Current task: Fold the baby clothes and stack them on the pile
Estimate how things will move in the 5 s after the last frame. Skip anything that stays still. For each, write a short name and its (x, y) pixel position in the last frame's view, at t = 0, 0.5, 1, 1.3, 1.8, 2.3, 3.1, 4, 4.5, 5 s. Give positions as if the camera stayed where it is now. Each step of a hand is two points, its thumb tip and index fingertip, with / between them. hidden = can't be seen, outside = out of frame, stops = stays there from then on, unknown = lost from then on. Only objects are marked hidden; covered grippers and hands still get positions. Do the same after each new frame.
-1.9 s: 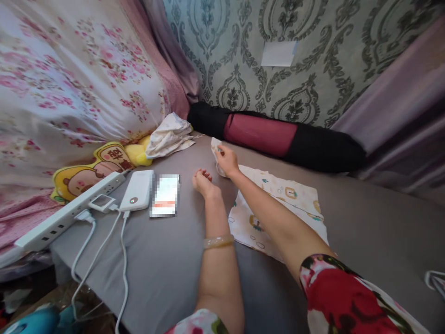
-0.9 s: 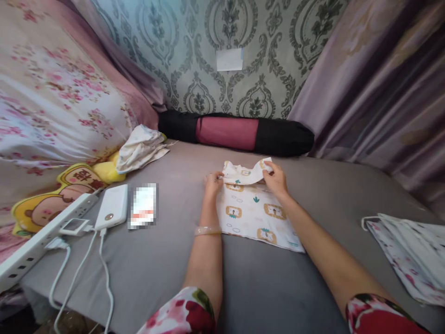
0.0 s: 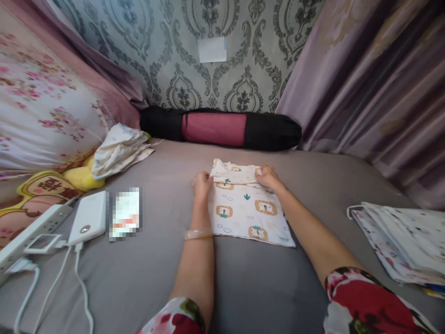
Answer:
left hand: (211, 177)/(211, 177) (210, 178)/(211, 177) (210, 176)/(211, 177) (209, 178)/(211, 171) (206, 175)/(207, 170) (208, 171)/(209, 165) (221, 175)/(220, 171) (229, 175)/(223, 171) (228, 170)/(223, 167) (229, 169)/(221, 163)
right hand: (257, 173)/(259, 171) (262, 174)/(258, 171) (217, 160)/(218, 164) (217, 160)/(217, 161) (217, 163)/(214, 161) (210, 170)/(211, 163) (225, 173)/(223, 165) (242, 172)/(243, 169) (249, 175)/(247, 168) (252, 174)/(262, 166)

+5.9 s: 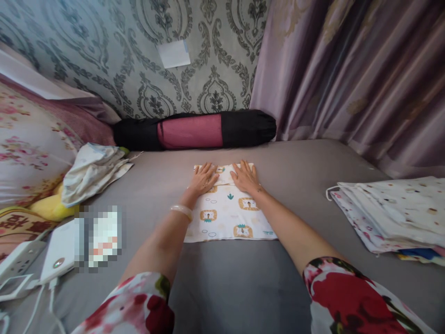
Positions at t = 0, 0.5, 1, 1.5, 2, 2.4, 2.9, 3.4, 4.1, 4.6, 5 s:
white lion-print baby garment: (227, 201) (227, 201) (227, 201) (227, 201) (227, 201) (227, 201) (227, 201) (227, 201) (225, 199) (225, 187) (224, 180)
left hand: (218, 176)/(217, 167) (220, 179)/(222, 170) (218, 183)/(217, 174) (215, 187)/(212, 177) (206, 194)/(203, 184) (199, 199)/(193, 187) (187, 222)/(181, 211) (183, 232)/(176, 240) (188, 232)/(185, 220) (186, 193)/(186, 197) (189, 175)/(192, 178)
right hand: (232, 172)/(233, 163) (229, 175)/(229, 167) (222, 182)/(220, 173) (231, 184)/(230, 174) (241, 190)/(240, 179) (245, 202)/(244, 187) (261, 236)/(254, 216) (276, 242)/(268, 238) (274, 224)/(268, 224) (264, 186)/(260, 184) (258, 170)/(256, 167)

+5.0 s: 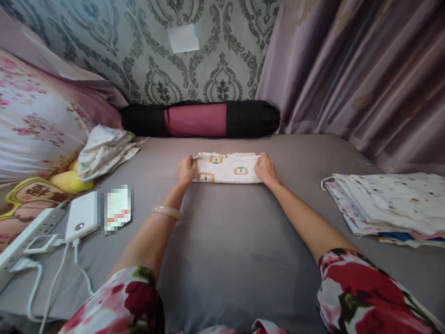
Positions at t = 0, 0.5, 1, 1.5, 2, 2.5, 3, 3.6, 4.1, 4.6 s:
left hand: (194, 160)/(196, 163) (197, 155)/(199, 155) (198, 156)/(196, 157) (218, 159)/(215, 155) (222, 163)/(221, 156) (214, 162)/(208, 156) (206, 165)/(202, 158) (216, 161)/(212, 154) (216, 163)/(213, 156) (225, 163)/(222, 156)
right hand: (260, 160)/(258, 156) (259, 155)/(255, 153) (256, 156)/(257, 155) (241, 155)/(240, 153) (224, 164)/(223, 156) (234, 163)/(237, 155) (246, 163)/(253, 156) (237, 159)/(241, 152) (237, 161)/(240, 154) (230, 161)/(233, 154)

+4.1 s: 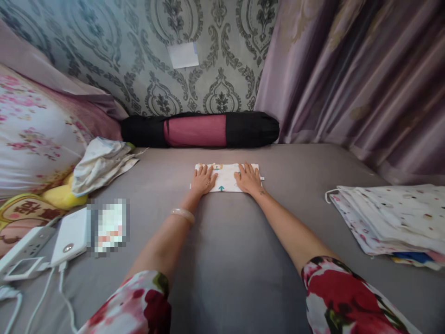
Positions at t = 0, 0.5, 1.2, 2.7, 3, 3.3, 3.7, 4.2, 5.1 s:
left hand: (216, 175)/(212, 166) (225, 174)/(221, 167) (220, 173)/(222, 168) (187, 179)/(189, 180) (186, 179)/(187, 181) (184, 182)/(186, 181) (182, 182)/(186, 179) (186, 180)/(188, 176) unknown
right hand: (237, 173)/(240, 165) (230, 173)/(232, 165) (223, 173)/(223, 166) (210, 173)/(212, 166) (201, 173)/(204, 166) (201, 174)/(204, 167) (198, 173)/(200, 166) (192, 175)/(194, 168) (207, 175)/(208, 167)

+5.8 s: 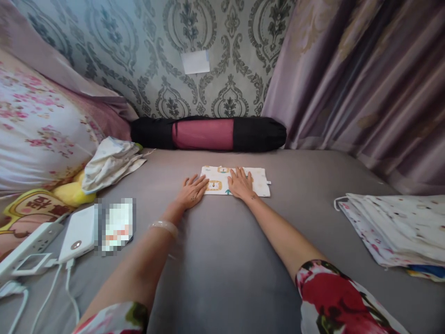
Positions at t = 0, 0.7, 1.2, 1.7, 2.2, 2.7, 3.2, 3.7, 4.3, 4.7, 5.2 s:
white lion-print baby garment: (234, 181) (234, 181) (234, 181) (234, 181) (234, 181) (232, 182) (232, 182) (234, 176) (241, 179) (241, 198) (239, 204)
right hand: (229, 177)/(231, 170) (240, 176)/(242, 169) (242, 177)/(244, 170) (250, 176)/(256, 169) (255, 171)/(256, 173) (252, 171)/(251, 167) (254, 172)/(252, 167) (263, 163)/(258, 160) (278, 175)/(270, 172) (281, 205)/(271, 203) (280, 218)/(269, 215)

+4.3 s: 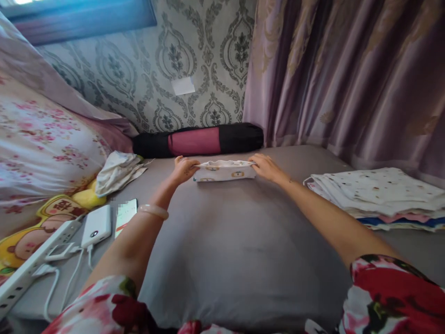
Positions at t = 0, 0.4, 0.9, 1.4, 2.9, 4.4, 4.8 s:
white lion-print baby garment: (224, 171) (225, 186) (225, 192) stops
left hand: (198, 167)/(200, 167) (197, 192)/(202, 191) (196, 205)/(202, 203) (222, 189)/(221, 181) (205, 191)/(203, 186) (199, 194)/(198, 188) (198, 194)/(197, 187)
right hand: (253, 164)/(247, 164) (257, 188)/(250, 189) (257, 199)/(250, 199) (224, 190)/(222, 181) (245, 185)/(248, 178) (225, 188)/(227, 181) (224, 188)/(227, 181)

